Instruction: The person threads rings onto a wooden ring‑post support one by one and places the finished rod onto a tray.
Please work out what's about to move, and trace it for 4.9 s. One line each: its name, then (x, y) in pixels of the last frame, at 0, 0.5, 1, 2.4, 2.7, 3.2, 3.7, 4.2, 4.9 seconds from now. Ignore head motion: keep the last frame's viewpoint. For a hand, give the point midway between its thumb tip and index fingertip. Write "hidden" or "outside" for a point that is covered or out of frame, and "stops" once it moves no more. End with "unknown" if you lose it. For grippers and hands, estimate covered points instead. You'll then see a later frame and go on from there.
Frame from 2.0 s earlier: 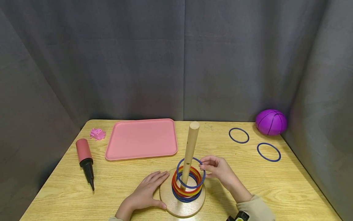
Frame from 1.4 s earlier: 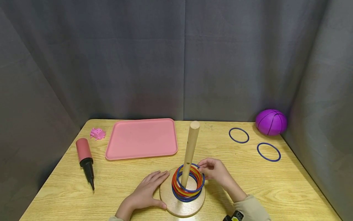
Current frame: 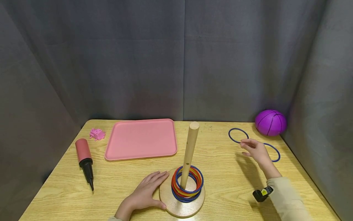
blue plastic ring: (269, 152) (268, 152) (263, 151) (245, 154) (239, 146) (228, 134) (221, 135) (201, 136) (196, 145)
right hand: (238, 141) (263, 141) (265, 147) (251, 148) (245, 140) (236, 129) (229, 128) (216, 129) (212, 139)

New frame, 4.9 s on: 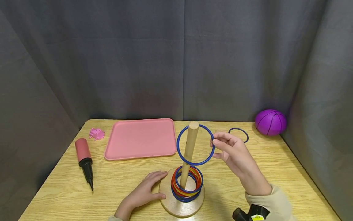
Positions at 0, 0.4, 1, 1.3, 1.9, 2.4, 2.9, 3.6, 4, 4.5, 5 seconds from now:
blue plastic ring: (196, 144) (192, 155) (189, 168) (189, 174) (190, 178) stops
blue plastic ring: (238, 135) (238, 135) (238, 135) (238, 135) (238, 135) (238, 135) (238, 135) (235, 137) (228, 146) (222, 161) (222, 162)
right hand: (212, 138) (206, 148) (201, 160) (199, 164) (202, 163) (228, 139) (239, 135) (235, 137) (229, 145) (224, 157) (225, 152)

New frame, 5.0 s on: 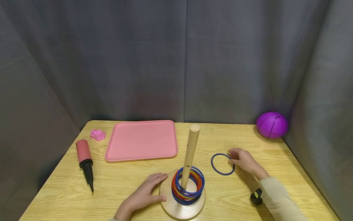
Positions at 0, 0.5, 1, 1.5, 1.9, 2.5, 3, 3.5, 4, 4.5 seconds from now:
blue plastic ring: (223, 164) (224, 167) (221, 159) (216, 141) (222, 137) (202, 134) (193, 146) (190, 157) (189, 170) (190, 179)
right hand: (226, 154) (227, 156) (226, 151) (225, 136) (227, 131) (217, 131) (209, 141) (204, 151) (200, 161) (199, 166)

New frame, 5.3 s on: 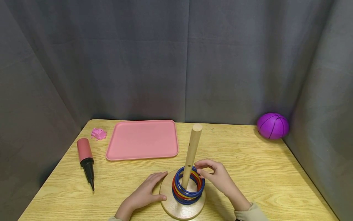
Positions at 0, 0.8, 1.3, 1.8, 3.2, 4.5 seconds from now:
blue plastic ring: (189, 180) (189, 181) (189, 181) (189, 181) (189, 181) (201, 179)
wooden ring post with stacked rings: (186, 176) (186, 176) (187, 176) (187, 175) (187, 175) (201, 170)
pink rectangular tray: (143, 140) (143, 140) (143, 140) (143, 140) (144, 140) (150, 145)
left hand: (169, 180) (148, 159) (125, 150) (121, 152) (117, 150) (124, 154)
right hand: (195, 164) (186, 172) (185, 171) (184, 172) (184, 172) (198, 167)

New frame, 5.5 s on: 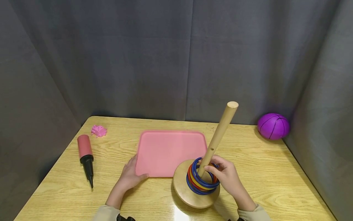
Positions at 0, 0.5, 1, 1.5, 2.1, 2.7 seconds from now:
blue plastic ring: (205, 173) (206, 169) (207, 166) (208, 160) (203, 159) (203, 159)
wooden ring post with stacked rings: (205, 163) (205, 159) (206, 157) (207, 152) (201, 151) (200, 151)
pink rectangular tray: (172, 153) (183, 159) (192, 164) stops
left hand: (145, 160) (155, 165) (162, 171) (164, 172) stops
right hand: (203, 160) (202, 156) (203, 154) (204, 148) (199, 146) (198, 147)

